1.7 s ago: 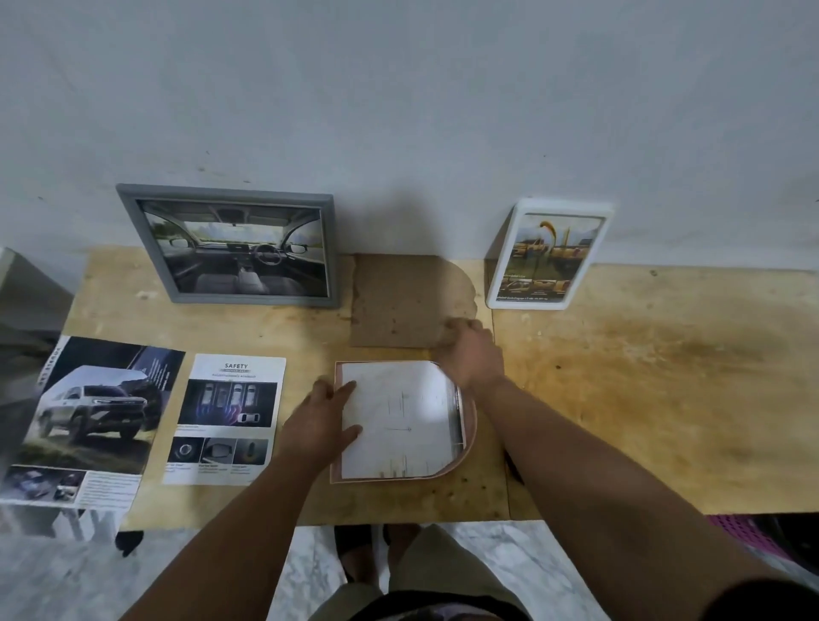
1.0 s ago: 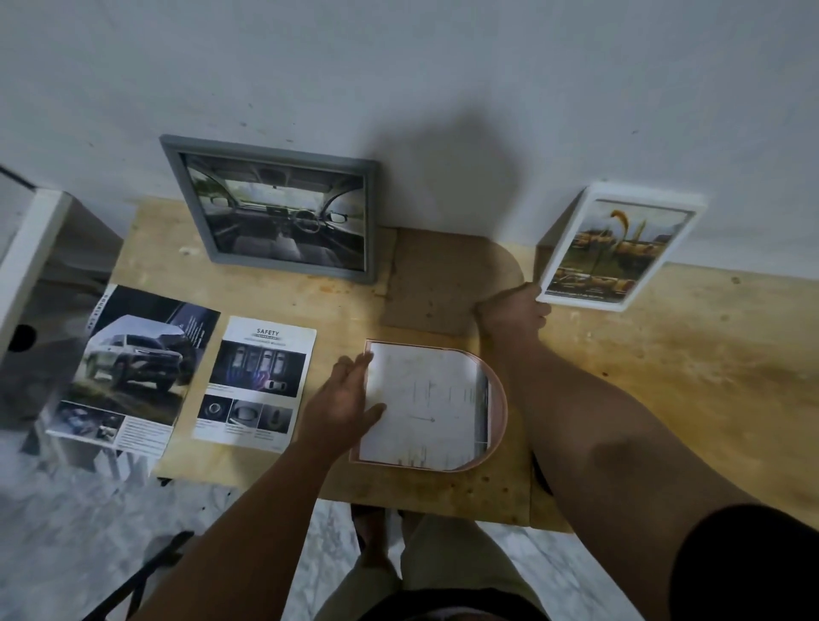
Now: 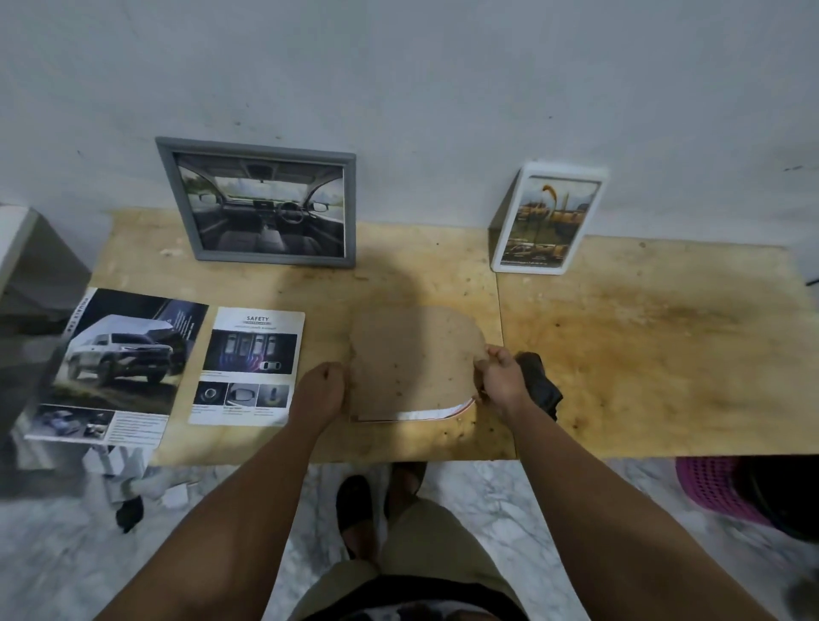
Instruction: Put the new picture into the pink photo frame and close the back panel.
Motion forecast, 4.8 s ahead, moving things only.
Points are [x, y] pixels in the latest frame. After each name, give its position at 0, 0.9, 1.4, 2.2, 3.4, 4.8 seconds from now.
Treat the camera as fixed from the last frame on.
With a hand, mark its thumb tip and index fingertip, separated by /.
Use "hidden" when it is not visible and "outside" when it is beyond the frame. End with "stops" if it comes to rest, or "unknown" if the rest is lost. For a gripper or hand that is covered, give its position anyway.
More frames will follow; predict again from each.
pink arched photo frame: [412, 384] [412, 384] [412, 384] [412, 384] [414, 370] [414, 333]
left hand: [334, 367]/[346, 380] [376, 375]/[368, 338] [387, 369]/[379, 330] [381, 381]/[380, 343] [356, 397]/[350, 379] [344, 337]/[360, 349]
right hand: [479, 362]/[479, 355] [440, 365]/[443, 334] [422, 374]/[431, 332] [453, 391]/[460, 372] [471, 390]/[477, 380] [489, 375]/[479, 378]

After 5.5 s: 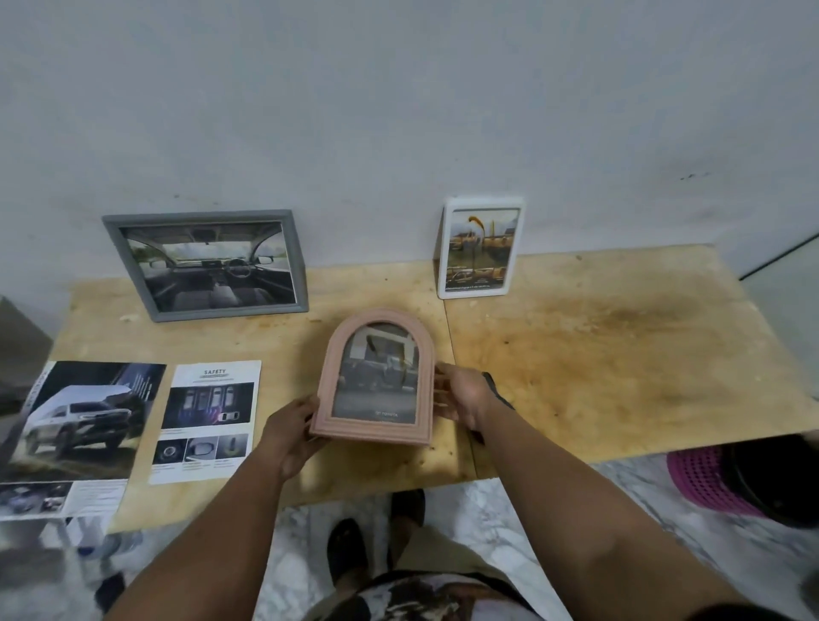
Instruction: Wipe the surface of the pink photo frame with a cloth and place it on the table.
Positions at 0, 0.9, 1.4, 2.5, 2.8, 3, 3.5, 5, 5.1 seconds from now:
black cloth: [495, 392] [485, 401] [446, 351] [384, 367] [358, 395] [349, 396] [343, 399] [399, 364] [399, 365]
left hand: [317, 404]/[326, 401] [329, 406]/[327, 414] [431, 332]/[437, 309] [339, 361]/[346, 356] [319, 364]/[324, 369] [319, 366]/[328, 363] [317, 353]/[317, 348] [352, 330]/[351, 332] [341, 344]/[337, 344]
right hand: [438, 371]/[427, 382] [486, 371]/[483, 375] [455, 317]/[444, 318] [394, 323]/[389, 325] [368, 344]/[361, 340] [355, 348]/[352, 339] [350, 355]/[358, 352] [399, 349]/[390, 357] [396, 356]/[392, 358]

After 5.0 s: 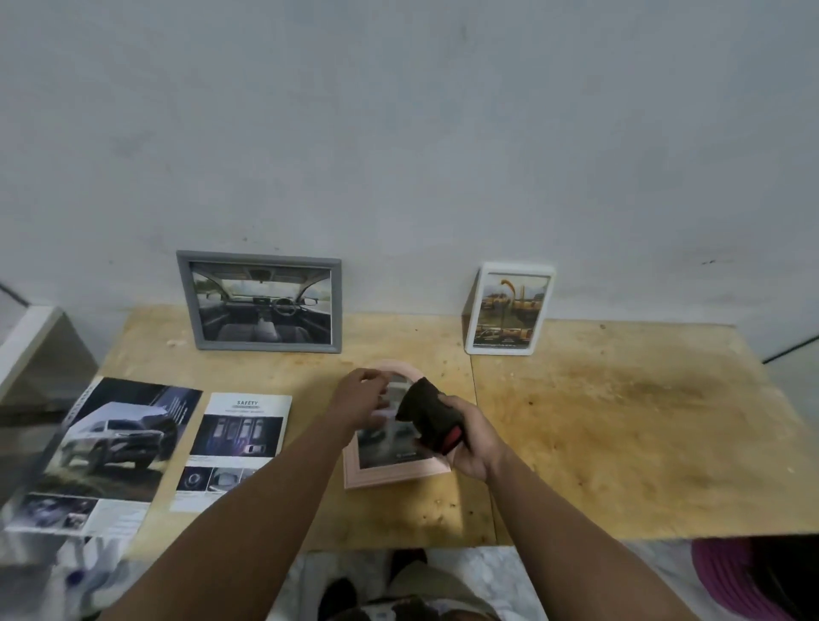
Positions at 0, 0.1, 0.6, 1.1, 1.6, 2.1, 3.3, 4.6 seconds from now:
black cloth: [430, 414] [429, 415] [412, 376] [371, 409] [397, 395] [374, 421] [395, 429] [399, 462]
left hand: [389, 376]/[386, 378] [375, 389]/[371, 389] [376, 451]/[338, 406] [387, 473]/[339, 411] [382, 481]/[340, 411] stops
right hand: [433, 399]/[421, 406] [429, 405]/[422, 408] [419, 377]/[410, 369] [384, 420]/[367, 408] [397, 395]/[392, 394] [382, 436]/[375, 425] [406, 443]/[396, 416] [403, 476]/[397, 454]

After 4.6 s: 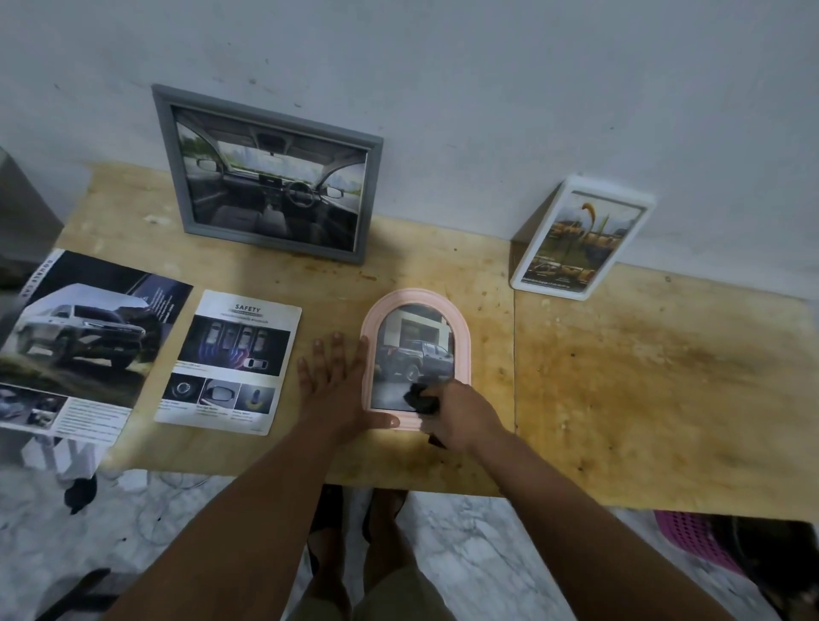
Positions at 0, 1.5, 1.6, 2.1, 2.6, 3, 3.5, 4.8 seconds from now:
black cloth: [422, 401] [403, 326] [389, 348] [409, 326] [408, 361] [394, 347] [384, 401] [407, 399]
left hand: [402, 421]/[359, 337] [403, 422]/[355, 338] [402, 421]/[354, 337] [399, 425]/[355, 337] [398, 424]/[354, 336] [395, 435]/[354, 338] stops
right hand: [427, 419]/[420, 391] [408, 360]/[397, 327] [400, 382]/[384, 350] [418, 345]/[406, 321] [422, 359]/[392, 350] [400, 370]/[391, 342] [408, 422]/[374, 402] [403, 417]/[404, 406]

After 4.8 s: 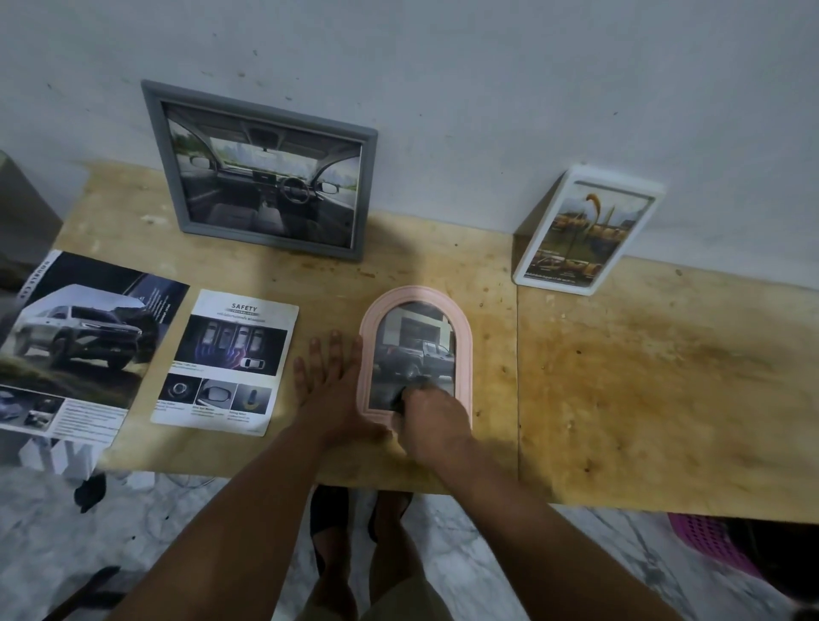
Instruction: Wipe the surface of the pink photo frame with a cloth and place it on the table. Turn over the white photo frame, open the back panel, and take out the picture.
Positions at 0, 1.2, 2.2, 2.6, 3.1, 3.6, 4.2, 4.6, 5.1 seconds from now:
pink arched photo frame: [415, 359] [419, 364] [451, 226] [450, 207] stops
black cloth: [407, 398] [512, 405] [524, 402] stops
white photo frame: [587, 230] [587, 230] [587, 230] [587, 230] [587, 230] [590, 234] [511, 297] [424, 343] [376, 390]
rectangular backing board with stand: hidden hidden hidden hidden hidden hidden hidden [435, 334] [380, 391]
rectangular printed picture: [587, 233] [587, 233] [587, 233] [587, 233] [587, 233] [591, 235] [517, 296] hidden hidden
left hand: [394, 432]/[353, 336] [388, 383]/[356, 350] [420, 239]/[415, 229] [419, 225]/[401, 193] [505, 278]/[492, 260] [578, 236]/[551, 214] [502, 285]/[505, 275] [440, 377]/[457, 342] [388, 468]/[396, 437]
right hand: [402, 417]/[402, 406] [517, 377]/[525, 349] [491, 241]/[505, 228] [488, 222]/[506, 206] [582, 293]/[575, 290] [652, 212]/[629, 224] [571, 271]/[533, 295] [519, 302]/[492, 323] [457, 381]/[455, 372]

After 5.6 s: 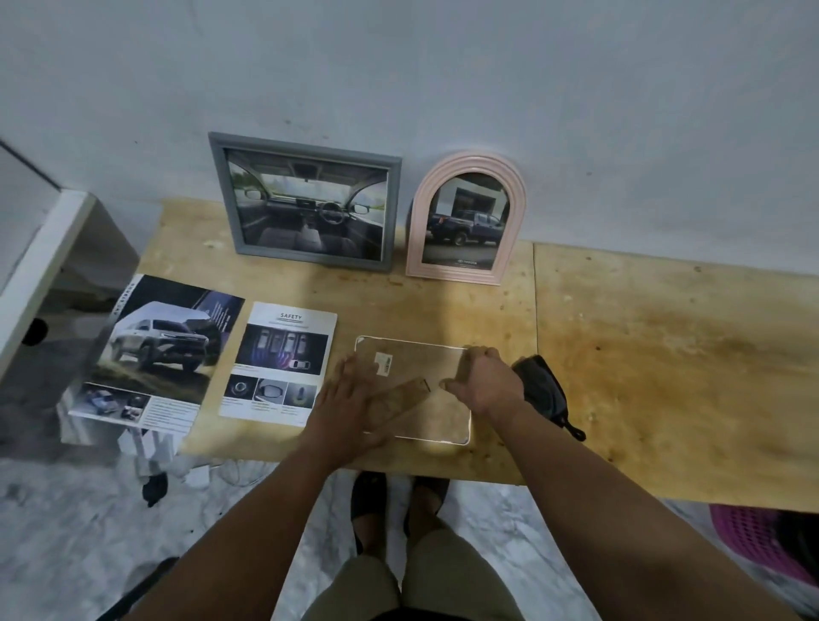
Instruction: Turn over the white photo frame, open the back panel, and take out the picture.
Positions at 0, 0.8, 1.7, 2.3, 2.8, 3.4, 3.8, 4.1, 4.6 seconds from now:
rectangular backing board with stand: [409, 391] [406, 390] [414, 392] [532, 333] [563, 330] stops
left hand: [389, 437]/[373, 361] [386, 434]/[359, 354] [383, 439]/[360, 350] [382, 436]/[364, 353] [385, 434]/[370, 361] [387, 435]/[370, 363] [386, 435]/[370, 364] [387, 435]/[368, 365] [404, 413]/[356, 344]
right hand: [441, 383]/[470, 355] [435, 389]/[474, 351] [473, 358]/[474, 368] [597, 328]/[588, 312] [549, 325]/[555, 307] [441, 401]/[469, 362] [437, 405]/[466, 366] [437, 403]/[467, 364] [466, 379]/[458, 365]

